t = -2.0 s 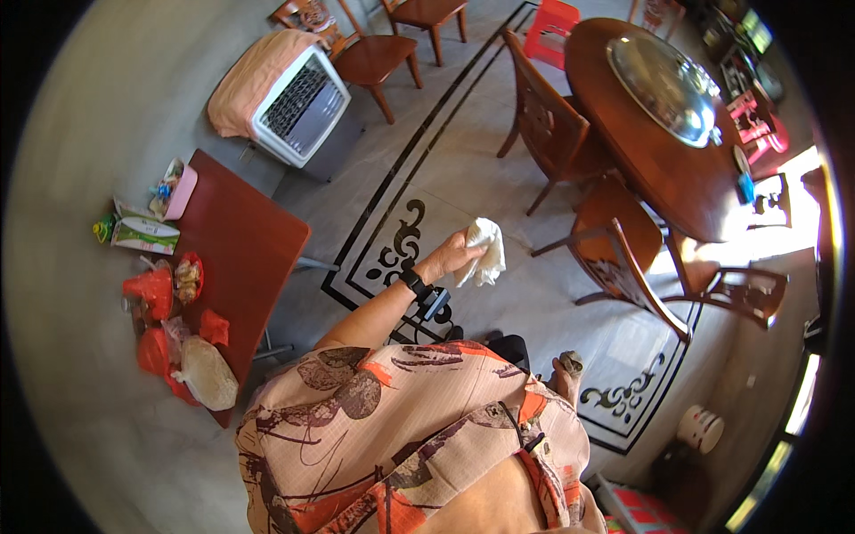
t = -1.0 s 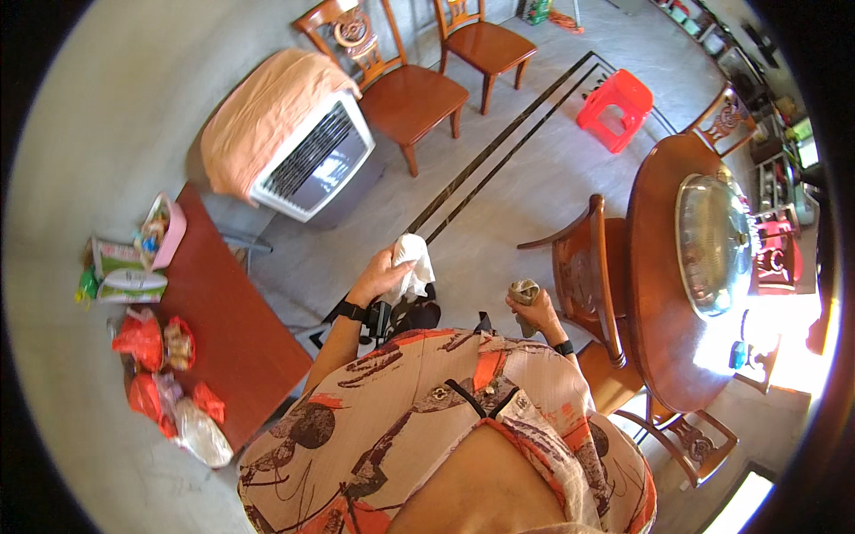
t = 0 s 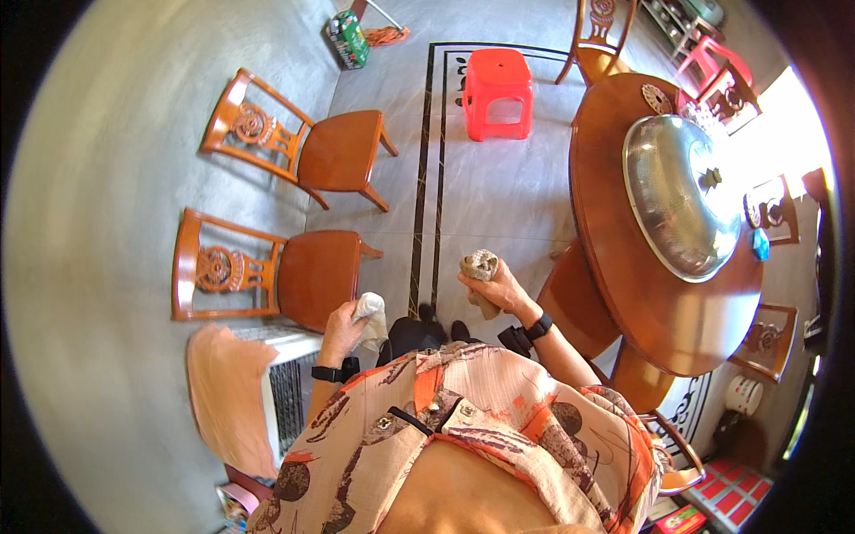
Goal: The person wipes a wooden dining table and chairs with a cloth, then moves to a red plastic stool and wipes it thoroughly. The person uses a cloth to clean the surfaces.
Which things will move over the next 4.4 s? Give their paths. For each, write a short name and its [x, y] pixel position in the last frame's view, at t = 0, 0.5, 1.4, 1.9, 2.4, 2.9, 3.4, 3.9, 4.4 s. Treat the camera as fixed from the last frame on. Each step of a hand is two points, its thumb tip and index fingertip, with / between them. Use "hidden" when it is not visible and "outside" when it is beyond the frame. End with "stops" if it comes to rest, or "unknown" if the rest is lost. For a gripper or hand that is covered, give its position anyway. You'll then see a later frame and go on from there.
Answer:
white cloth: [371, 320] [417, 176] [415, 60] [451, 22] [470, 35] [438, 46] [427, 57] [405, 63] [458, 63]
brown-grey rag: [481, 274] [562, 255] [546, 173] [492, 33] [484, 43] [552, 87] [616, 126] [628, 133] hidden
left hand: [368, 314]/[365, 302] [418, 171]/[412, 162] [420, 59]/[417, 55] [451, 18]/[455, 19] [470, 26]/[476, 38] [442, 36]/[445, 42] [438, 51]/[437, 56] [414, 58]/[414, 62] [466, 52]/[461, 65]
right hand: [461, 275]/[467, 274] [545, 256]/[556, 261] [533, 169]/[536, 174] [484, 29]/[483, 32] [476, 37]/[480, 40] [546, 73]/[555, 82] [597, 110]/[623, 109] [404, 116]/[412, 118] [475, 103]/[475, 107]

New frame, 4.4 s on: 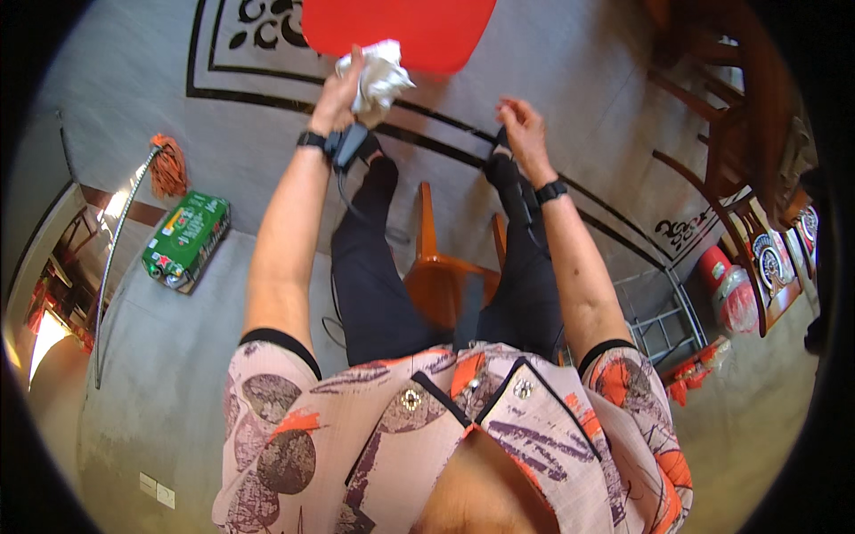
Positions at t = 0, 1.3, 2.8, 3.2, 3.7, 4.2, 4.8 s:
white cloth: [378, 77] [421, 111] [282, 167] [437, 109] [426, 55] [414, 19] [306, 185]
red plastic stool: [398, 27] [426, 45] [452, 90] [455, 88] [462, 91] [465, 91] [450, 90]
left hand: [358, 53]/[375, 64] [389, 91]/[423, 88] [308, 174]/[267, 156] [457, 139]/[452, 104] [449, 89]/[445, 56] [448, 45]/[432, 10] [258, 217]/[266, 189]
right hand: [502, 108]/[499, 101] [501, 71]/[509, 53] [511, 83]/[537, 70] [513, 82]/[536, 79] [519, 85]/[541, 81] [514, 90]/[540, 81] [510, 84]/[534, 75]

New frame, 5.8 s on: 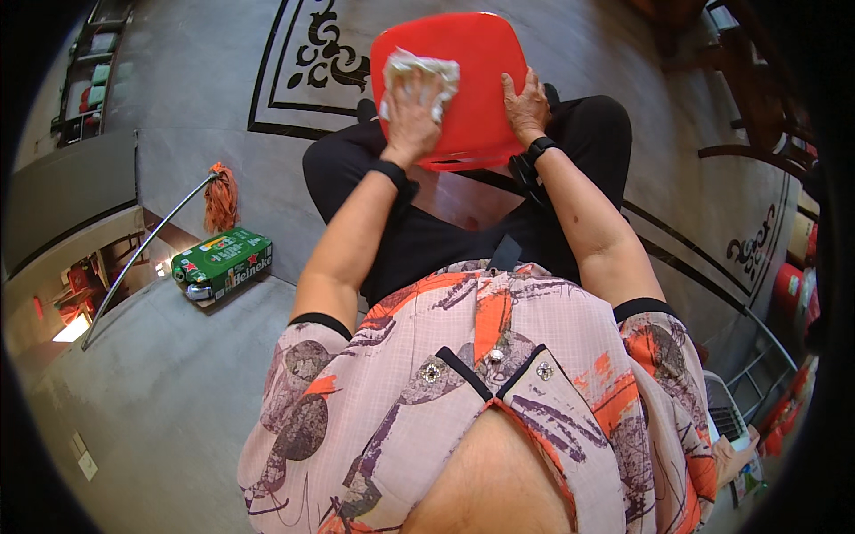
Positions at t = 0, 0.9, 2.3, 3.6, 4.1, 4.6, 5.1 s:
white cloth: [421, 80] [381, 38] [455, 36] [448, 132] [465, 32] [472, 89] [477, 92]
red plastic stool: [452, 88] [447, 87] [440, 93] stops
left hand: [440, 108]/[438, 75] [410, 54]/[395, 30] [469, 64]/[474, 38] [449, 166]/[469, 135] [477, 63]/[487, 36] [473, 123]/[497, 97] [488, 125]/[502, 102]
right hand: [503, 76]/[530, 68] [494, 77]/[520, 70] [493, 81]/[501, 72] [520, 80]/[512, 79] [516, 80]/[514, 77] [525, 81]/[512, 80] [525, 77]/[515, 79]

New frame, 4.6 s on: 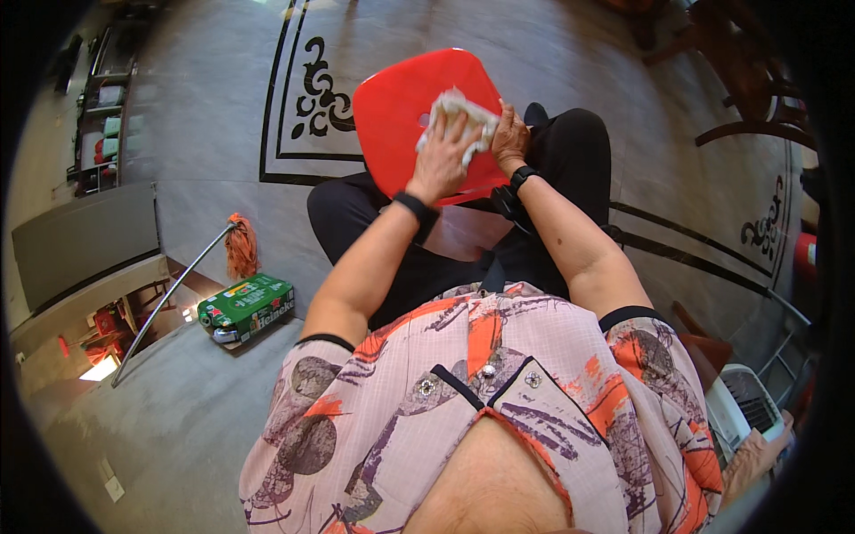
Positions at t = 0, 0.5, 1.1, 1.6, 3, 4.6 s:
white cloth: [458, 121] [463, 124] [405, 70] [454, 151] [406, 112] [431, 153]
red plastic stool: [425, 123] [430, 123] [437, 124] [432, 123] [443, 122] [440, 124]
left hand: [465, 153]/[482, 126] [479, 154]/[489, 129] [423, 90]/[426, 62] [463, 181]/[480, 152] [427, 132]/[429, 110] [430, 168]/[439, 153]

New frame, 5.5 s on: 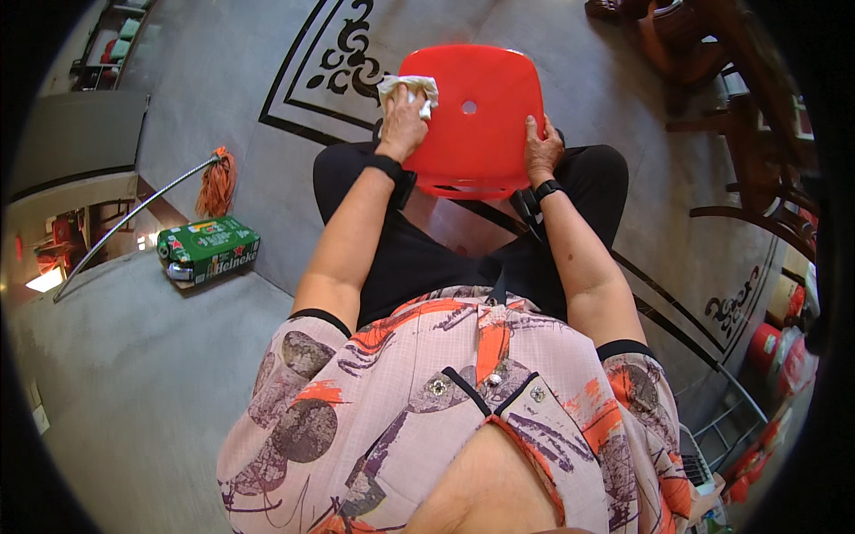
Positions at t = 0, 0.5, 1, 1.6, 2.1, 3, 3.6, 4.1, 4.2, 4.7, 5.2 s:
white cloth: [409, 92] [524, 78] [460, 47] [398, 125] [404, 105] [407, 138] [418, 144] [463, 162] [463, 145] [499, 133] [504, 119]
left hand: [420, 118]/[424, 91] [529, 107]/[543, 92] [459, 54]/[460, 47] [416, 137]/[390, 123] [428, 117]/[389, 97] [436, 139]/[394, 131] [450, 141]/[415, 136] [456, 142]/[460, 136] [446, 131]/[455, 123] [451, 121]/[436, 105] [430, 106]/[396, 91]
right hand: [529, 116]/[543, 112] [529, 122]/[542, 116] [530, 122]/[543, 118] [531, 115]/[543, 112] [531, 114]/[544, 112] [529, 111]/[544, 108] [523, 107]/[541, 105] [520, 105]/[539, 101] [524, 111]/[533, 105] [485, 146]/[493, 131] [500, 119]/[529, 98]

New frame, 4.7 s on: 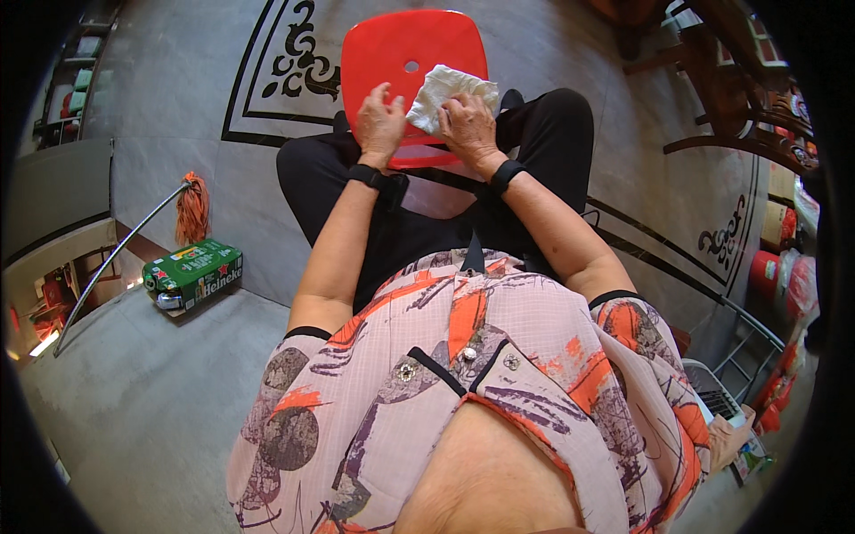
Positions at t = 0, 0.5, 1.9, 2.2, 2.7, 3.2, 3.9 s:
white cloth: [450, 99] [454, 86] [494, 51] [491, 24] [504, 95] [490, 59] [493, 50]
red plastic stool: [413, 80] [417, 81] [432, 79] stops
left hand: [400, 97]/[383, 85] [377, 87]/[342, 80] [382, 81]/[346, 76] [385, 81]/[348, 76] [379, 74]/[345, 70] stops
right hand: [438, 115]/[444, 99] [450, 86]/[475, 60] [486, 47]/[495, 42] [492, 7]/[487, 15] [509, 78]/[504, 85] [486, 41]/[492, 50] [490, 38]/[497, 44]

